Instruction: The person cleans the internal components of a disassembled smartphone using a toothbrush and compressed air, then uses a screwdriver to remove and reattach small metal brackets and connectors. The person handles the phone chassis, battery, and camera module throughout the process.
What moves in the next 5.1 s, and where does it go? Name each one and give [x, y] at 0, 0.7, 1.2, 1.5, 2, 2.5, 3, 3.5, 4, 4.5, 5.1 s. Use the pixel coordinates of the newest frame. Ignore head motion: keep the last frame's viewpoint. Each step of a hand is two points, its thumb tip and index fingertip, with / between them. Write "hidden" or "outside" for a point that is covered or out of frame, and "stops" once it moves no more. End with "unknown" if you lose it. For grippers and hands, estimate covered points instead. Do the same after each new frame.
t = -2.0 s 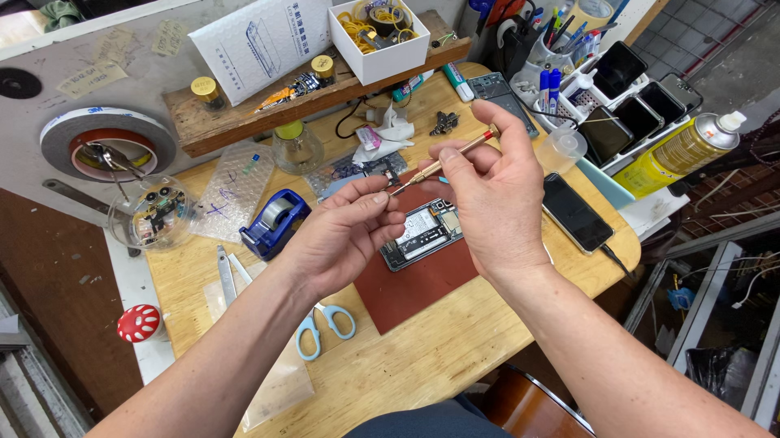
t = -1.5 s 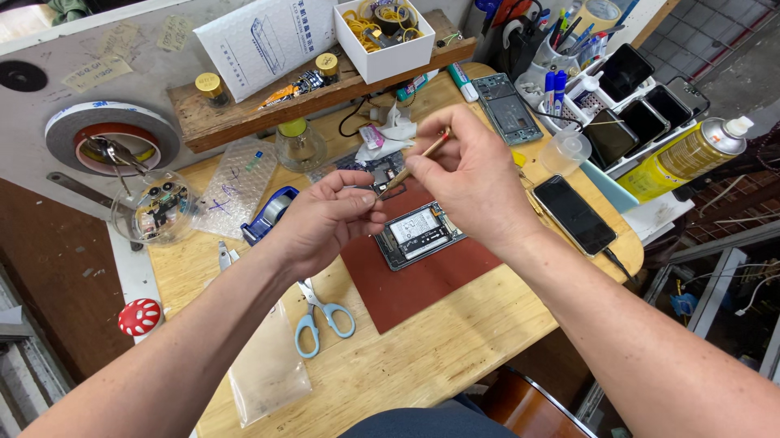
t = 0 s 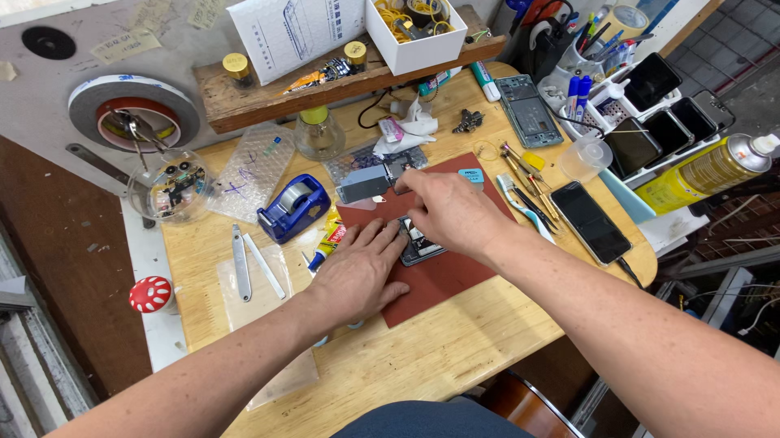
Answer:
gold precision screwdriver with red cap: hidden hidden hidden hidden hidden hidden [446, 206] [483, 214] [525, 187] [531, 168] [529, 167]
opened smartphone chassis with battery: [420, 241] [420, 241] [420, 241] [420, 241] [420, 241] [420, 241] [428, 236] [446, 228] [438, 232] stops
left hand: [404, 293]/[403, 234] [401, 299]/[407, 248] [398, 294]/[405, 250] [397, 294]/[405, 251] [398, 293]/[404, 252] [398, 289]/[405, 251] [400, 283]/[404, 247] [426, 222]/[424, 219] [451, 128]/[447, 128] [449, 118]/[455, 109] [451, 124]/[452, 107]
right hand: [416, 214]/[407, 191] [413, 215]/[410, 200] [406, 222]/[412, 209] [406, 219]/[410, 205] [410, 221]/[399, 199] [411, 216]/[410, 197] [441, 210]/[445, 189] [478, 208]/[479, 199] [535, 183]/[529, 189] [538, 165]/[533, 169] [538, 163]/[532, 167]

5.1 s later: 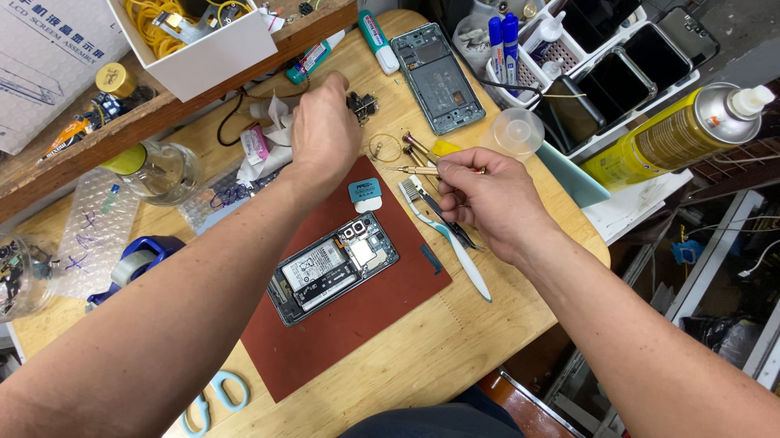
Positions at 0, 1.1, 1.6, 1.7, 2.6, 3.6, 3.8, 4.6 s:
gold precision screwdriver with red cap: [434, 170] [391, 165] [391, 171] [393, 170] [404, 160] [272, 249] [239, 263] [265, 278]
small block with light blue label: [364, 193] [364, 193] [383, 187] [385, 187] [386, 195] stops
left hand: [343, 114]/[342, 90] [299, 203]/[298, 193] [290, 218]/[287, 205] [286, 217]/[284, 203] [322, 210]/[319, 206] [222, 270]/[232, 258] [220, 265]/[227, 255] [243, 304]/[275, 256]
right hand: [444, 165]/[440, 169] [378, 177]/[383, 170] [385, 196]/[392, 176] [386, 195]/[394, 177] [400, 132]/[396, 149] [264, 236]/[285, 178] [231, 260]/[239, 214] [266, 275]/[270, 261]

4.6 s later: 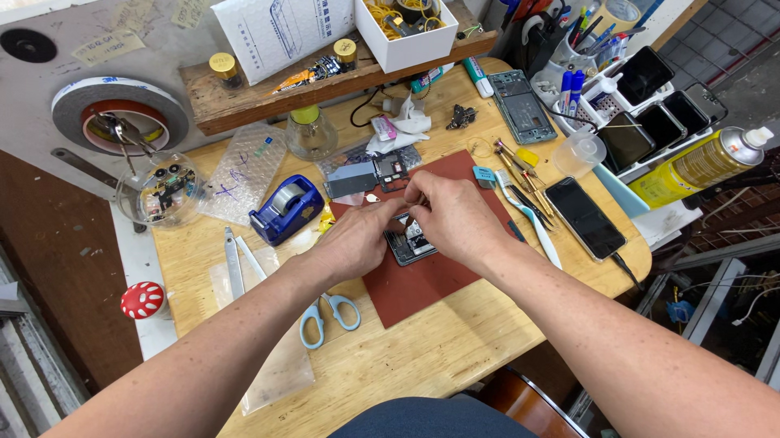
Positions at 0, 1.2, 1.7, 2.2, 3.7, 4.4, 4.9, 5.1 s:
gold precision screwdriver with red cap: [408, 212] hidden hidden hidden [523, 206] [478, 203] [433, 217] [431, 218]
opened smartphone chassis with battery: [417, 240] [417, 240] [417, 240] [417, 240] [421, 197] [428, 229] [420, 230] [419, 231]
left hand: [374, 238]/[405, 204] [401, 296]/[401, 247] [399, 288]/[400, 248] [397, 287]/[400, 250] [407, 198]/[408, 220] [416, 262]/[404, 220] [403, 268]/[396, 244] [403, 268]/[396, 244]
right hand: [411, 208]/[413, 200] [407, 214]/[405, 206] [409, 218]/[407, 206] [407, 218]/[395, 204] [536, 204]/[525, 201] [481, 190]/[482, 189] [427, 213]/[429, 201] [428, 213]/[428, 201]

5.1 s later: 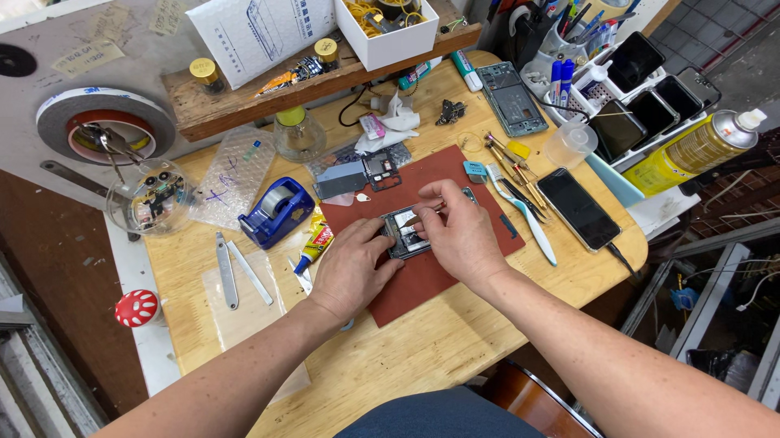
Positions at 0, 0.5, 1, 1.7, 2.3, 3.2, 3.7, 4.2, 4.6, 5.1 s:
gold precision screwdriver with red cap: [425, 214] hidden hidden hidden hidden [428, 208] [478, 211] [443, 212] [428, 215] [427, 216]
opened smartphone chassis with battery: [417, 227] [429, 223] [455, 216] [458, 216] [457, 216] [425, 229] [434, 224] [423, 228] [417, 231] [417, 230]
left hand: [399, 266]/[391, 242] [399, 267]/[391, 244] [398, 264]/[394, 245] [397, 265]/[393, 242] [399, 266]/[393, 244] [392, 234]/[396, 217] [396, 247]/[401, 242] [392, 235]/[382, 211] stops
right hand: [422, 210]/[422, 197] [401, 218]/[398, 207] [385, 223]/[375, 217] [391, 232]/[376, 216] [398, 216]/[388, 204] [429, 205]/[426, 187] [471, 209]/[468, 195] [441, 208]/[440, 191] [425, 215]/[424, 199] [424, 213]/[424, 196]

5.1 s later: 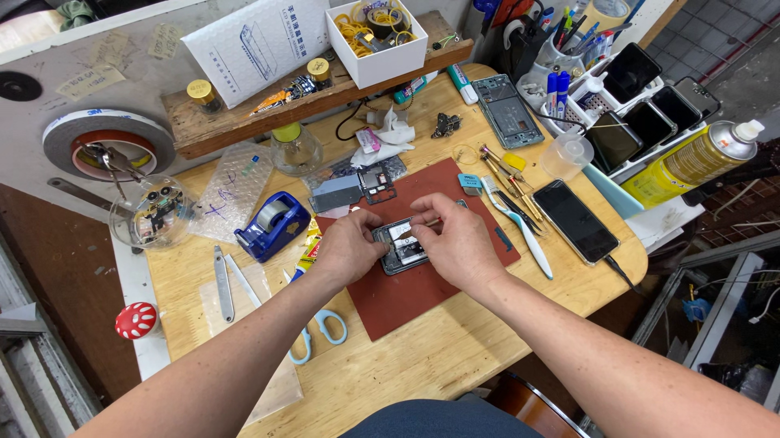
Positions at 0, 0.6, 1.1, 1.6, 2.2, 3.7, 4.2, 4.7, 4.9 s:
gold precision screwdriver with red cap: [418, 229] [428, 224] [476, 219] [491, 209] [499, 209] [470, 138] [493, 149] [484, 108] [471, 125]
black magnet clump with screws and small parts: [446, 124] [446, 124] [446, 124] [446, 124] [446, 124] [448, 139] stops
left hand: [386, 251]/[377, 226] [392, 245]/[384, 240] [392, 204]/[390, 203] [415, 194]/[405, 193] [428, 149]/[422, 140] [436, 134]/[438, 142] [431, 117]/[436, 126] [423, 142]/[428, 150] [411, 153]/[417, 161]
right hand: [414, 226]/[415, 209] [429, 216]/[431, 204] [478, 211]/[476, 203] [496, 198]/[493, 194] [512, 186]/[511, 163] [453, 145]/[451, 133] [490, 105]/[482, 119] [497, 91]/[506, 71] [483, 106]/[488, 87]

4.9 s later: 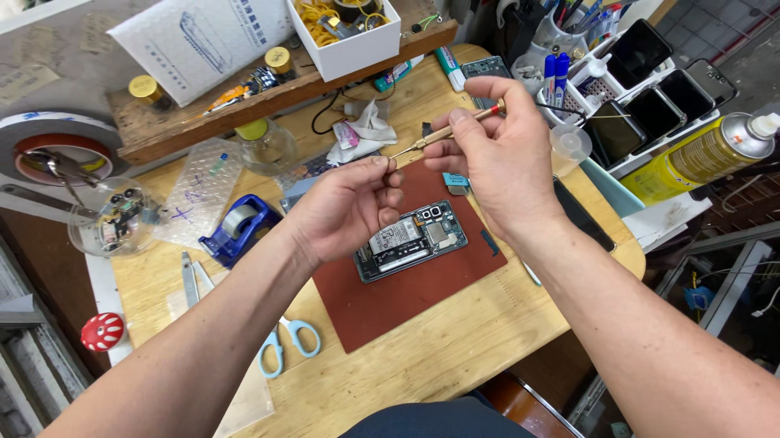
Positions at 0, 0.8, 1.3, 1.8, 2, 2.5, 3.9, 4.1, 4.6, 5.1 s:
gold precision screwdriver with red cap: [446, 131] [380, 198] [358, 237] [352, 241] hidden hidden hidden hidden hidden [361, 235]
opened smartphone chassis with battery: [409, 241] [409, 241] [409, 241] [409, 241] [409, 241] [385, 251] [385, 255] [387, 256] [392, 253] [395, 250]
left hand: [382, 160]/[389, 169] [340, 216]/[343, 227] [342, 253]/[356, 247] [340, 259]/[356, 251] [341, 261]/[356, 252] [356, 280]/[351, 235] [359, 284]/[349, 243] [358, 284]/[351, 250] [362, 283]/[352, 242] [361, 282]/[351, 243]
right hand: [458, 111]/[466, 87] [376, 195]/[374, 177] [353, 227]/[354, 219] [351, 232]/[352, 224] [345, 238]/[346, 228] [352, 244]/[338, 235] [338, 251]/[344, 242] [339, 245]/[346, 234] [348, 244]/[356, 233] [363, 241]/[357, 219]

